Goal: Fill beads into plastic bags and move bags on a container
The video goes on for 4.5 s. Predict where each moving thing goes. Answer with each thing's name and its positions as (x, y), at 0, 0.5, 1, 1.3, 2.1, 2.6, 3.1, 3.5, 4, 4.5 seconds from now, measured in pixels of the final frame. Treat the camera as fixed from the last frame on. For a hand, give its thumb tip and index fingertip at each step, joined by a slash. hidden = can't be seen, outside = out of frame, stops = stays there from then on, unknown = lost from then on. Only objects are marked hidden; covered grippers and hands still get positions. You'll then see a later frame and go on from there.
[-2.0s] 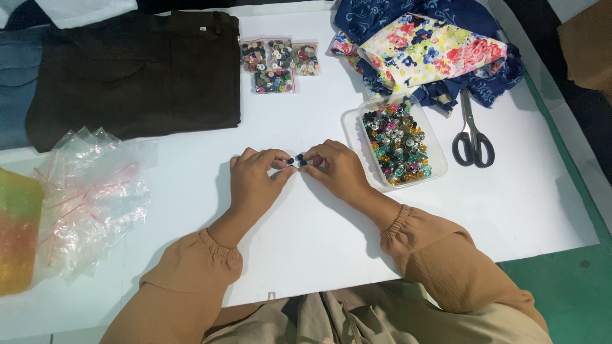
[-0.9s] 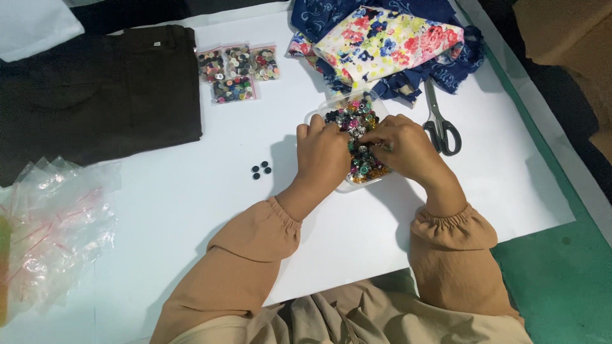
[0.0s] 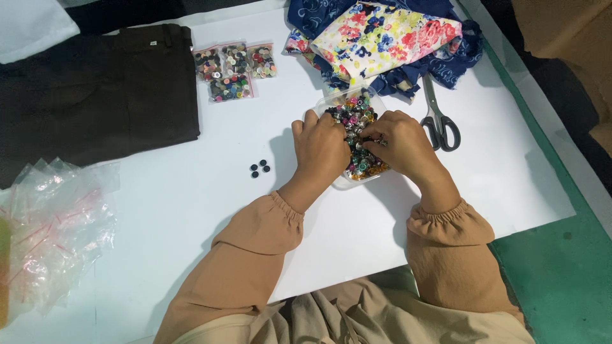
black round bead: hidden hidden hidden (292, 154) (254, 178) stops
left hand: (338, 143)/(340, 140) (343, 144)/(341, 143) (345, 135)/(338, 133) (294, 159)/(285, 157) (251, 185)/(247, 183) (253, 179)/(246, 177) (331, 137)/(332, 129) (329, 115)/(338, 110) (340, 116)/(346, 109) (344, 117)/(347, 113)
right hand: (368, 144)/(364, 134) (365, 143)/(362, 133) (359, 129)/(356, 119) (303, 157)/(306, 155) (269, 178)/(265, 169) (278, 166)/(268, 155) (375, 114)/(372, 106) (370, 98)/(363, 93) (369, 105)/(362, 101) (366, 106)/(365, 101)

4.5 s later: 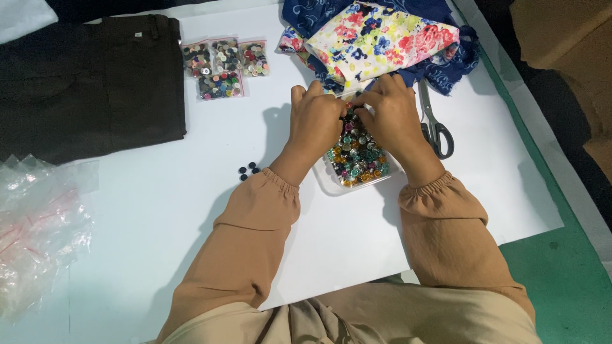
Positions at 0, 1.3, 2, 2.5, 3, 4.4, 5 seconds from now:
small clear zip bag: hidden hidden hidden hidden outside outside (161, 233)
left hand: (338, 122)/(341, 118) (243, 201)/(242, 193) (184, 211)/(181, 203) outside outside outside (153, 230)/(141, 208)
right hand: (361, 111)/(359, 106) (261, 186)/(261, 182) (203, 216)/(209, 213) (54, 307)/(54, 302) (11, 296)/outside (20, 264)/(5, 260) (169, 222)/(154, 212)

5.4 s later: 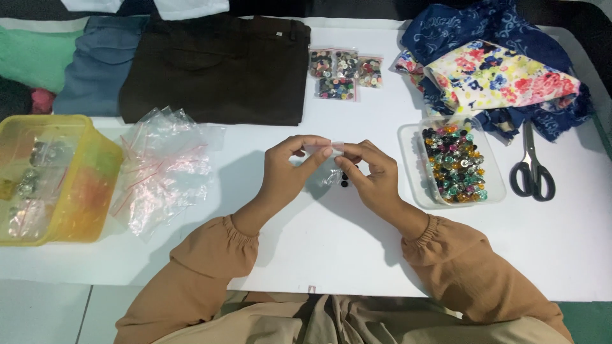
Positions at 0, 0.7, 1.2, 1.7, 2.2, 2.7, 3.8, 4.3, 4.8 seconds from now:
black round bead: (340, 163) (340, 163) (340, 163) (340, 163) (340, 163) (340, 163) (345, 152) hidden hidden
left hand: (332, 150)/(329, 143) (323, 158)/(315, 159) (322, 161)/(322, 168) (341, 184)/(341, 148) (337, 179)/(339, 152) (332, 170)/(331, 146) (331, 169)/(326, 144) (333, 175)/(327, 152) (335, 173)/(329, 147)
right hand: (337, 159)/(335, 145) (336, 161)/(329, 149) (333, 161)/(333, 163) (340, 166)/(333, 161) (333, 169)/(334, 159) (352, 159)/(349, 152) (347, 155)/(346, 146) (334, 158)/(334, 145) (359, 168)/(358, 160)

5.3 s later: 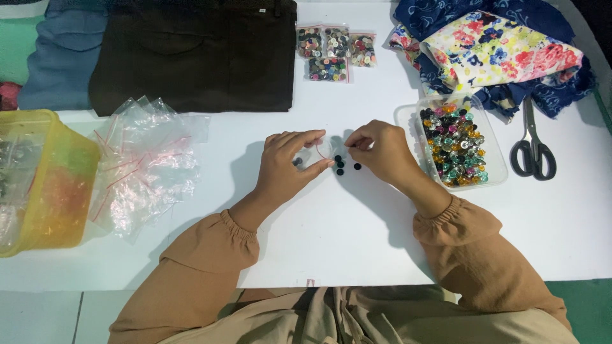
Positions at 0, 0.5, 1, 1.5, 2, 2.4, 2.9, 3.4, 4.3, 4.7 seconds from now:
black round bead: (340, 164) (340, 164) (340, 164) (340, 164) (340, 164) (340, 164) (341, 162) (348, 140) hidden hidden
black round bead: (339, 172) (339, 172) (339, 172) (340, 171) (342, 144) hidden hidden hidden hidden hidden
left hand: (329, 162)/(323, 134) (339, 168)/(329, 141) (329, 156)/(317, 130) (330, 157)/(318, 131) (332, 161)/(322, 132) (333, 166)/(325, 139) (327, 154)/(315, 126) (331, 159)/(320, 128) (324, 157)/(316, 119) (331, 176)/(321, 121)
right hand: (355, 149)/(350, 142) (330, 146)/(332, 136) (358, 166)/(356, 156) (346, 176)/(340, 168) (340, 150)/(340, 138) (332, 150)/(332, 137) (336, 163)/(333, 150) (343, 140)/(340, 132) (334, 151)/(328, 144) (331, 151)/(328, 150)

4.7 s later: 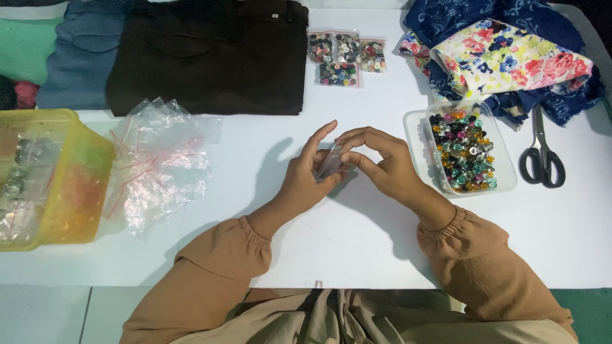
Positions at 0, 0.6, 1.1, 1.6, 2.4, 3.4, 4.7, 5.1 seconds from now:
small clear zip bag: (330, 163) (252, 190) (47, 226) outside hidden hidden hidden hidden
left hand: (340, 179)/(333, 124) (255, 188)/(247, 179) (54, 224)/(34, 227) outside (33, 202)/(17, 196) (437, 149)/(439, 152) (439, 146)/(437, 138) (368, 161)/(367, 150)
right hand: (342, 154)/(339, 153) (251, 179)/(246, 158) (37, 219)/(28, 205) (7, 214)/outside (93, 180)/(68, 186) (482, 133)/(474, 123) (451, 135)/(454, 127) (392, 165)/(391, 162)

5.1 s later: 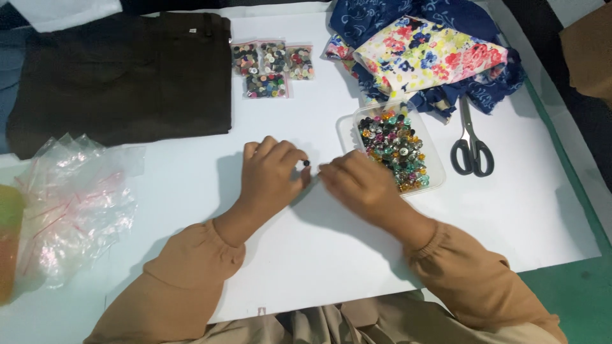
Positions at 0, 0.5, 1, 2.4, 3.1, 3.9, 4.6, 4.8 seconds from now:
black round bead: (306, 162) (282, 166) hidden (285, 165) stops
black round bead: hidden hidden hidden (379, 135) (284, 168) (281, 169) stops
black round bead: hidden hidden hidden (385, 138) (300, 172) (295, 169) stops
left hand: (307, 169)/(303, 159) (283, 172)/(282, 165) (309, 165)/(312, 150) (371, 135)/(377, 132) (277, 176)/(280, 173) (298, 158)/(290, 151) (364, 129)/(362, 127) (365, 132)/(364, 123)
right hand: (323, 174)/(321, 171) (298, 167)/(297, 161) (351, 135)/(349, 122) (385, 144)/(388, 137) (304, 175)/(301, 170) (342, 133)/(337, 128) (390, 128)/(387, 117) (386, 132)/(385, 123)

